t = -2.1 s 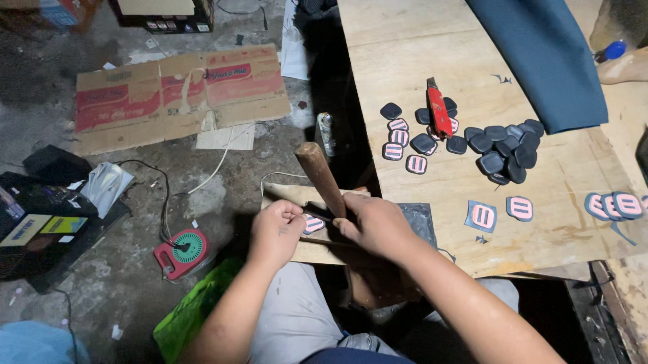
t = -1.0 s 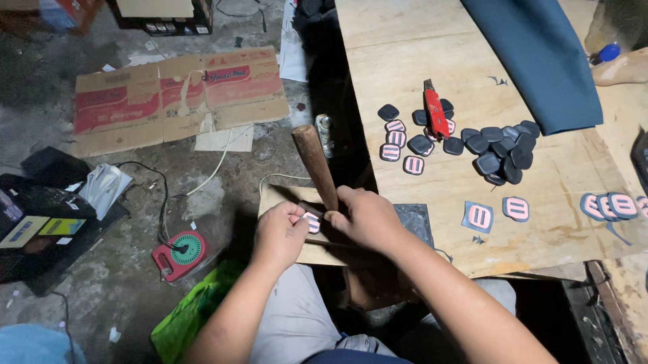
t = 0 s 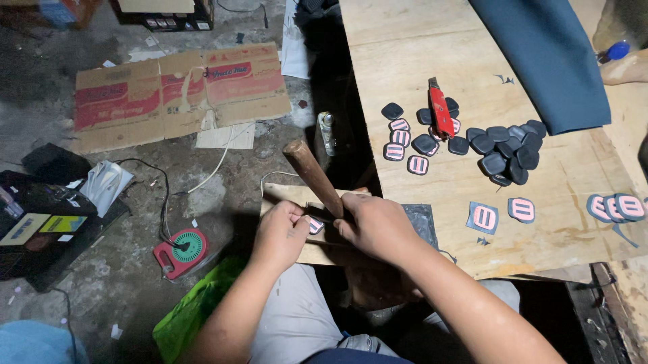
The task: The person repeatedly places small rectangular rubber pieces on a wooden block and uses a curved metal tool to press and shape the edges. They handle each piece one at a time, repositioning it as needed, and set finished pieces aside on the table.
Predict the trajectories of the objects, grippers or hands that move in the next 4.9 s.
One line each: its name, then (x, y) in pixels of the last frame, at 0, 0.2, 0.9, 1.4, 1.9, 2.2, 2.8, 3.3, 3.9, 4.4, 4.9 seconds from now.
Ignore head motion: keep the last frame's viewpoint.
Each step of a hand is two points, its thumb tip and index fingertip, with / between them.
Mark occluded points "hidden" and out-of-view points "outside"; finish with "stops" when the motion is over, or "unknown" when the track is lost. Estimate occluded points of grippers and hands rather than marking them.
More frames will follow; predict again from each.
wooden-handled metal hammer: (319, 185) (313, 170) (327, 181) (328, 174) (328, 178) (324, 179) (320, 179) (320, 182) (325, 183) (315, 179) (307, 178)
right hand: (338, 225)/(341, 208) (330, 214)/(341, 200) (338, 222)/(341, 202) (334, 220)/(345, 206) (333, 221)/(343, 209) (334, 222)/(337, 202) (336, 220)/(342, 203) (339, 224)/(343, 205) (340, 225)/(341, 204) (336, 222)/(344, 206) (333, 217)/(336, 200)

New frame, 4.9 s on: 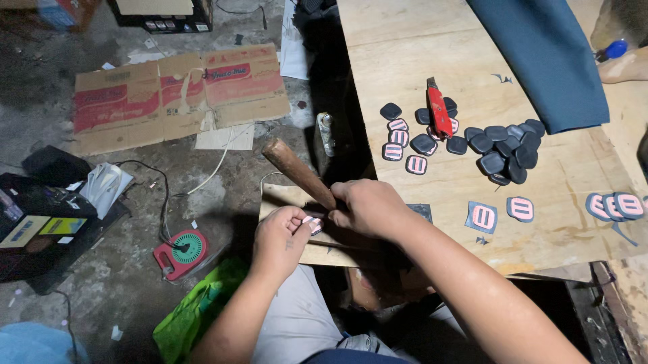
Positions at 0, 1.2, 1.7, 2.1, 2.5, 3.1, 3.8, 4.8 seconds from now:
wooden-handled metal hammer: (306, 179) (412, 290) (396, 266) (391, 258) (387, 254) (393, 255) (396, 256) (406, 265)
pink and black rubber piece: (313, 224) (350, 241) (353, 242) (349, 240) (345, 242) (354, 245) (354, 244) (352, 235)
left hand: (313, 222)/(307, 223) (353, 261)/(350, 248) (353, 259)/(353, 245) (352, 260)/(351, 247) (348, 260)/(347, 251) (361, 257)/(353, 239) (360, 260)/(354, 237) (352, 251)/(349, 241)
right hand: (332, 218)/(335, 201) (423, 290)/(400, 253) (402, 271)/(398, 239) (378, 252)/(378, 256) (374, 246)/(375, 251) (383, 261)/(385, 242) (384, 263)/(382, 245) (396, 268)/(400, 234)

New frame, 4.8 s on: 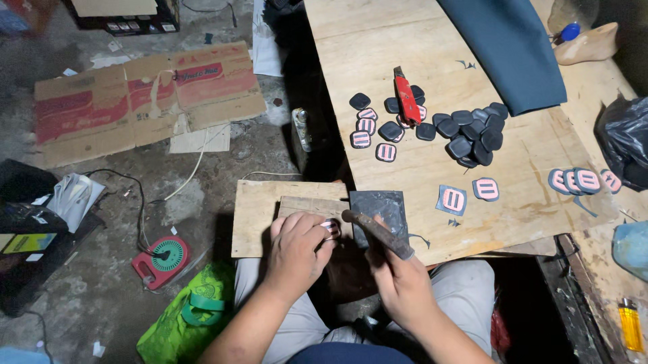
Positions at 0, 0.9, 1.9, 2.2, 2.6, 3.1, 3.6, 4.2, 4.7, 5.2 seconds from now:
wooden-handled metal hammer: (386, 253) (395, 265) (407, 268) (394, 272) (399, 230) (398, 227) (405, 237) stops
red utility knife: (406, 97) (406, 97) (406, 97) (406, 97) (406, 97) (406, 97) (406, 97) (412, 94) (430, 93) (430, 93)
black rubber piece: (359, 101) (359, 101) (359, 101) (359, 101) (359, 101) (359, 101) (359, 101) (379, 92) (397, 87) (397, 87)
left hand: (332, 243)/(328, 233) (331, 231)/(333, 226) (329, 234)/(319, 215) (333, 230)/(330, 218) (328, 234)/(329, 225) (346, 225)/(343, 203) (332, 199)/(322, 200) (328, 202)/(318, 204) (326, 197)/(317, 200) (323, 200)/(317, 194)
right hand: (375, 256)/(377, 222) (397, 239)/(376, 234) (408, 242)/(386, 238) (396, 248)/(377, 243) (391, 243)/(401, 214) (394, 213)/(393, 199) (373, 155)/(379, 129) (367, 116)/(372, 98) (442, 152)/(452, 142) (465, 194)/(483, 185)

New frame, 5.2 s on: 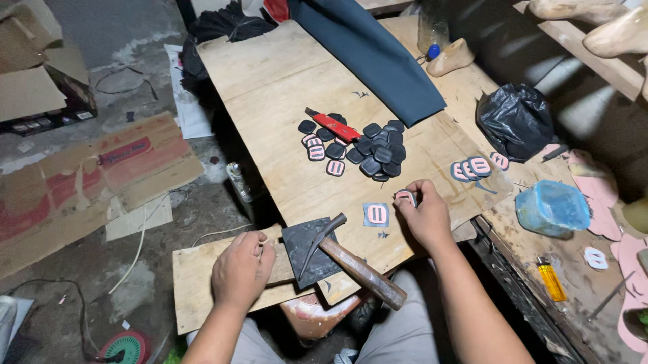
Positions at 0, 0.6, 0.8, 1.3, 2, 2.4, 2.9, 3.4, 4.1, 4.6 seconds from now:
wooden-handled metal hammer: (349, 263) (349, 263) (349, 263) (349, 263) (353, 228) (254, 197) (224, 220) (227, 213) (223, 222) (226, 228)
pink and black rubber piece: (405, 199) (322, 282) (320, 295) (302, 298) (231, 269) (238, 264) (237, 268) stops
left hand: (269, 245)/(262, 241) (313, 286)/(312, 288) (306, 295)/(310, 294) (307, 297)/(307, 288) (229, 267)/(230, 260) (237, 260)/(235, 256) (236, 262)/(234, 260) (235, 260)/(235, 258) (233, 266)/(232, 265) (234, 264)/(231, 263)
right hand: (397, 200)/(410, 189) (333, 281)/(331, 272) (335, 282)/(332, 283) (336, 277)/(333, 280) (346, 245)/(350, 217) (255, 232)/(276, 214) (249, 254)/(259, 232) (249, 250)/(259, 229) (252, 254)/(258, 233) (253, 257)/(257, 235)

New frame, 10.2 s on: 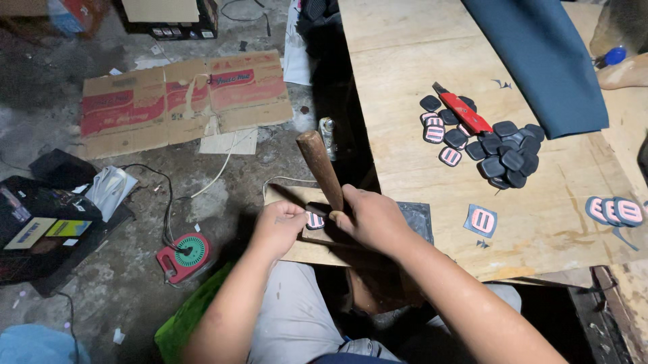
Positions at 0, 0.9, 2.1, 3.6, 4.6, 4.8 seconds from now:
wooden-handled metal hammer: (325, 177) (325, 179) (309, 168) (315, 176) (400, 266) (394, 255)
pink and black rubber piece: (314, 219) (316, 223) (313, 221) (316, 221) (337, 237) (339, 238)
left hand: (307, 215)/(307, 215) (304, 215)/(302, 216) (303, 215)/(303, 213) (311, 222)/(307, 218) (341, 253)/(337, 240) (340, 253)/(337, 246)
right hand: (334, 217)/(345, 200) (338, 220)/(348, 206) (326, 209)/(336, 193) (332, 213)/(341, 198) (401, 278)/(400, 230) (378, 260)/(377, 227)

